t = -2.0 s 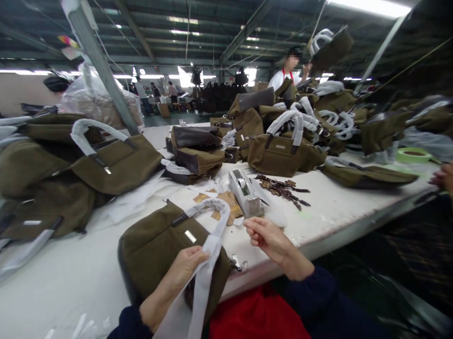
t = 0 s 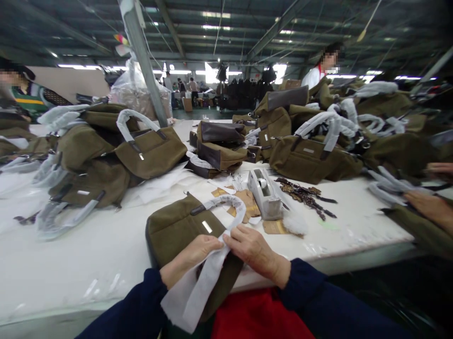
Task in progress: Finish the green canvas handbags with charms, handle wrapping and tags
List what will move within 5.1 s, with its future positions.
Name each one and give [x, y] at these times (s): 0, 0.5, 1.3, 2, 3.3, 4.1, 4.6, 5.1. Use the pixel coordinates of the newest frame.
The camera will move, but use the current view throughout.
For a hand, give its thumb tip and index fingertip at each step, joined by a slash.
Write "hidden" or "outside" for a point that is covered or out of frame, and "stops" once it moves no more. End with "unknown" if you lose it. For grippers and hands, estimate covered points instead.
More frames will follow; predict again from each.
green canvas handbag: [188, 235] [191, 246] [190, 245] [190, 245] [190, 245] [190, 245] [194, 240] [197, 243]
white wrapping paper: [198, 282] [193, 273] [191, 277] [191, 264] [195, 284] [205, 271] [225, 264] [222, 263]
left hand: [227, 243]/[220, 252] [200, 276]/[201, 254] [173, 278]/[176, 281] [206, 269]/[193, 253] [195, 278]/[190, 296] [186, 282]/[188, 270] [232, 266]/[213, 256] [230, 272]/[209, 258]
right hand: [228, 243]/[226, 241] [226, 253]/[224, 247] [202, 256]/[204, 252] [203, 258]/[204, 251] [215, 278]/[216, 274] [241, 283]/[233, 271] [237, 258]/[231, 254] [281, 195]/[282, 200]

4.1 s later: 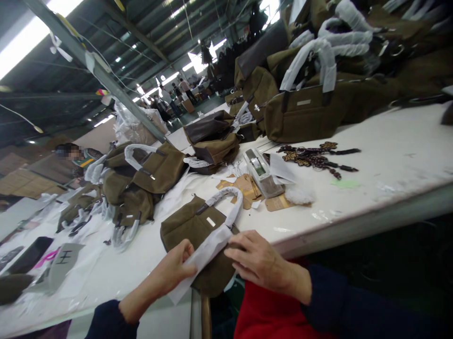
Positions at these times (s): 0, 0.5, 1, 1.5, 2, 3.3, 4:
white wrapping paper: [202, 259] [211, 252] [195, 257] [188, 265] [173, 273] [163, 270] [169, 264]
left hand: [191, 269]/[191, 260] [216, 252]/[207, 246] [211, 258]/[204, 248] [208, 261]/[203, 247] [206, 262]/[200, 249] [198, 257]/[198, 244] [171, 256]/[170, 252]
right hand: [233, 264]/[224, 255] [237, 242]/[231, 239] [266, 171]/[269, 177] [261, 176]/[267, 180] [249, 207]/[260, 209] [205, 264]/[197, 257] [238, 221]/[239, 216]

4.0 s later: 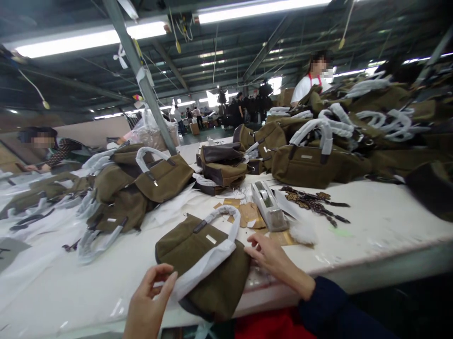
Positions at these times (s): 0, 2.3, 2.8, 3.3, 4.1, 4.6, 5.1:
green canvas handbag: [204, 264] [206, 279] [206, 279] [206, 279] [205, 282] [202, 285] [202, 293]
brown cardboard hang tag: hidden hidden [235, 222] [235, 221] hidden hidden [196, 264]

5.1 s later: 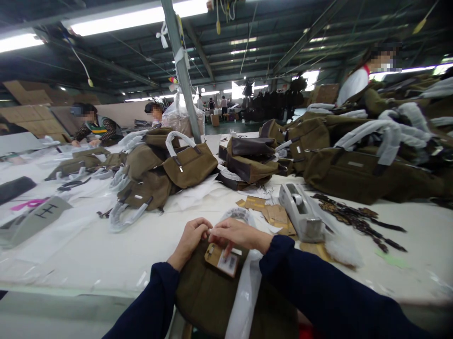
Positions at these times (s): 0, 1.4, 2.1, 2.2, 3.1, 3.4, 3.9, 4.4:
brown cardboard hang tag: [222, 259] [226, 269] [228, 269] [228, 269] [225, 253] stops
left hand: [207, 230]/[211, 230] [214, 257]/[214, 261] [215, 259]/[216, 262] [216, 258]/[216, 262] [213, 241]/[211, 241] [213, 239]/[212, 238] [215, 235]/[210, 229] [214, 237]/[213, 234]
right hand: [213, 235]/[212, 244] [217, 234]/[218, 236] [218, 234]/[219, 237] [218, 234]/[219, 237] [218, 238]/[219, 240] [217, 240]/[218, 242] [219, 238]/[219, 241] [222, 241]/[222, 243]

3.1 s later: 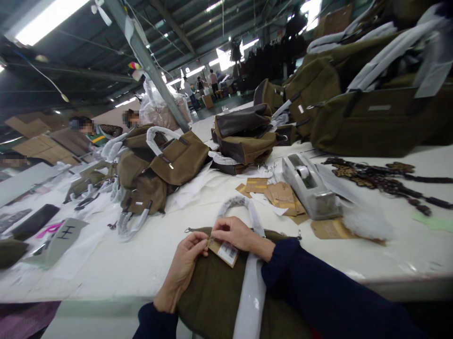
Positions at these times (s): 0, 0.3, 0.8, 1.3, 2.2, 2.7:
left hand: [209, 240]/[208, 239] [209, 238]/[208, 237] [209, 233]/[205, 227] [210, 236]/[210, 231] [212, 236]/[211, 230] [215, 237]/[213, 229]
right hand: [213, 236]/[216, 238] [214, 237]/[215, 239] [216, 235]/[217, 239] [219, 238]/[219, 241] [219, 239]/[221, 242] [218, 241]/[223, 243]

